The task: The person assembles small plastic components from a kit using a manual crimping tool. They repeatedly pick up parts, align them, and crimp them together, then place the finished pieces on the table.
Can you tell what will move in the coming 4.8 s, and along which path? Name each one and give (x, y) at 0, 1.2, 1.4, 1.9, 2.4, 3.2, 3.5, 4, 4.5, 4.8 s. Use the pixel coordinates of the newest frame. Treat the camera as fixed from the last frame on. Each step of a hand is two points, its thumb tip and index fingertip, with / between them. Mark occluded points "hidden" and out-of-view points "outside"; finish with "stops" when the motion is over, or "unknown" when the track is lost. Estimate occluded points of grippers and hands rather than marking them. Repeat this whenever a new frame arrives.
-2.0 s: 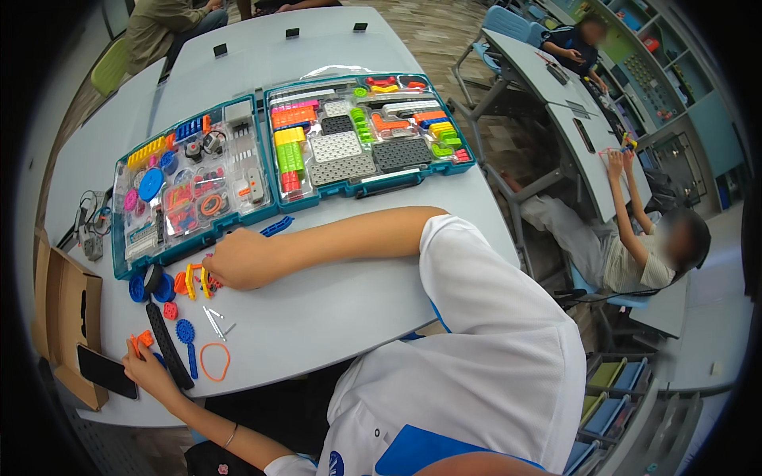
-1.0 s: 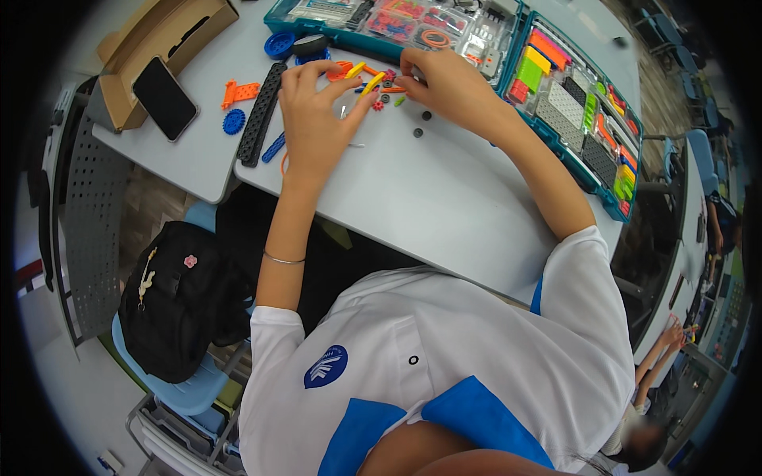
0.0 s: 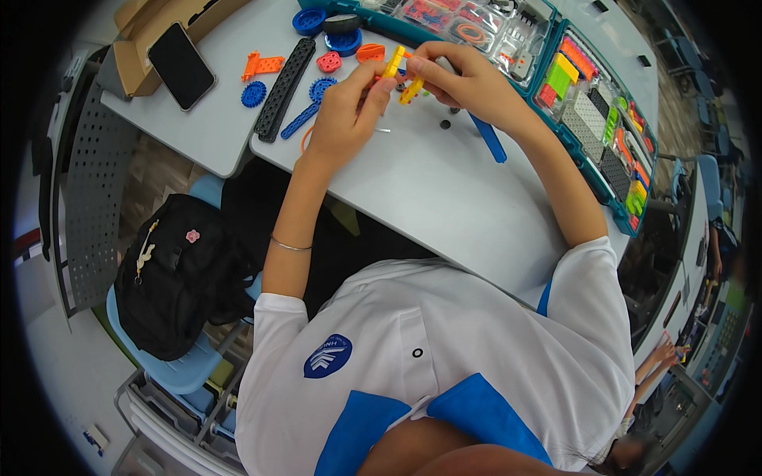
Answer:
yellow curved-beam assembly with orange crossbar: (404, 74) (363, 52) (371, 56) (377, 64) (373, 51) (360, 45) (322, 49) (308, 59) (331, 62) (336, 67)
gray crimping pliers with blue handles: (477, 120) (443, 90) (439, 98) (436, 105) (438, 107) (457, 87) (447, 98) (452, 105) (430, 104) (424, 120)
left hand: (387, 80)/(392, 77) (376, 82)/(381, 63) (380, 87)/(388, 72) (390, 99)/(390, 78) (379, 96)/(383, 74) (348, 76)/(362, 72) (327, 73)/(346, 74) (325, 72)/(337, 67) (360, 92)/(362, 80) (369, 102)/(365, 90)
right hand: (411, 64)/(408, 70) (430, 104)/(430, 72) (430, 111)/(427, 76) (411, 114)/(431, 91) (401, 129)/(436, 135) (436, 101)/(459, 80) (428, 110)/(415, 67) (434, 113)/(405, 85) (402, 122)/(410, 86) (394, 138)/(402, 104)

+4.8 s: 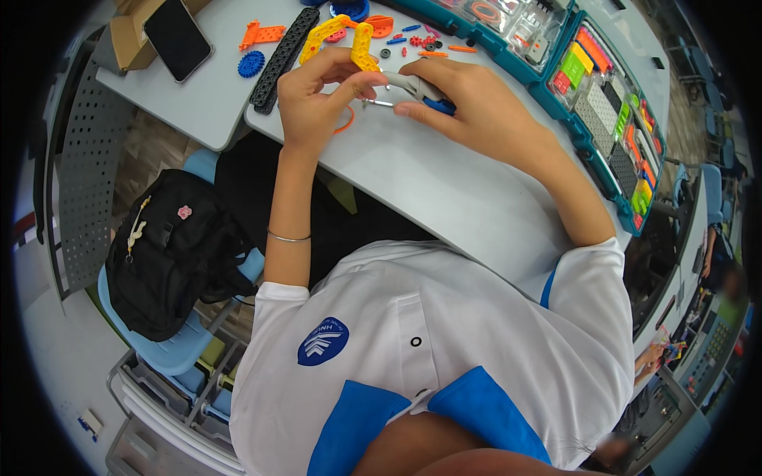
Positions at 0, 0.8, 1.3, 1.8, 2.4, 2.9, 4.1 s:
yellow curved-beam assembly with orange crossbar: (341, 37) (342, 43) (335, 36) (304, 29) (334, 29) (359, 29) (389, 27)
gray crimping pliers with blue handles: (431, 98) (425, 85) (424, 96) (463, 74) (470, 74) (450, 79) (444, 81)
left hand: (374, 74)/(371, 61) (368, 70)/(365, 52) (372, 65)/(365, 54) (339, 46)/(341, 40) (352, 50)/(358, 52) (322, 40)/(331, 69) (386, 60)/(393, 37)
right hand: (400, 113)/(409, 78) (394, 97)/(405, 75) (387, 92)/(398, 118) (434, 81)/(440, 46) (453, 76)/(440, 44) (419, 92)/(405, 42) (417, 94)/(406, 46)

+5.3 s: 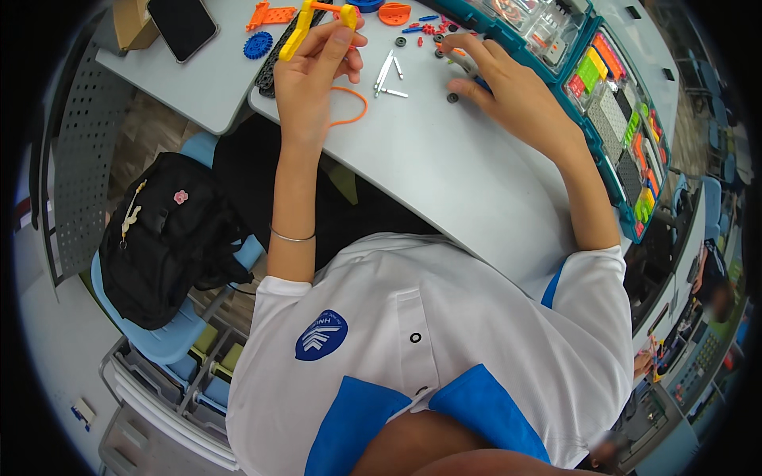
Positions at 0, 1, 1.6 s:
yellow curved-beam assembly with orange crossbar: (318, 20) (342, 31) (363, 37)
gray crimping pliers with blue handles: (474, 74) (478, 55) (477, 58)
left hand: (341, 32)/(351, 22) (366, 37)/(371, 19) (387, 46)/(389, 33)
right hand: (452, 82)/(448, 44) (457, 64)/(453, 32) (458, 63)/(449, 24)

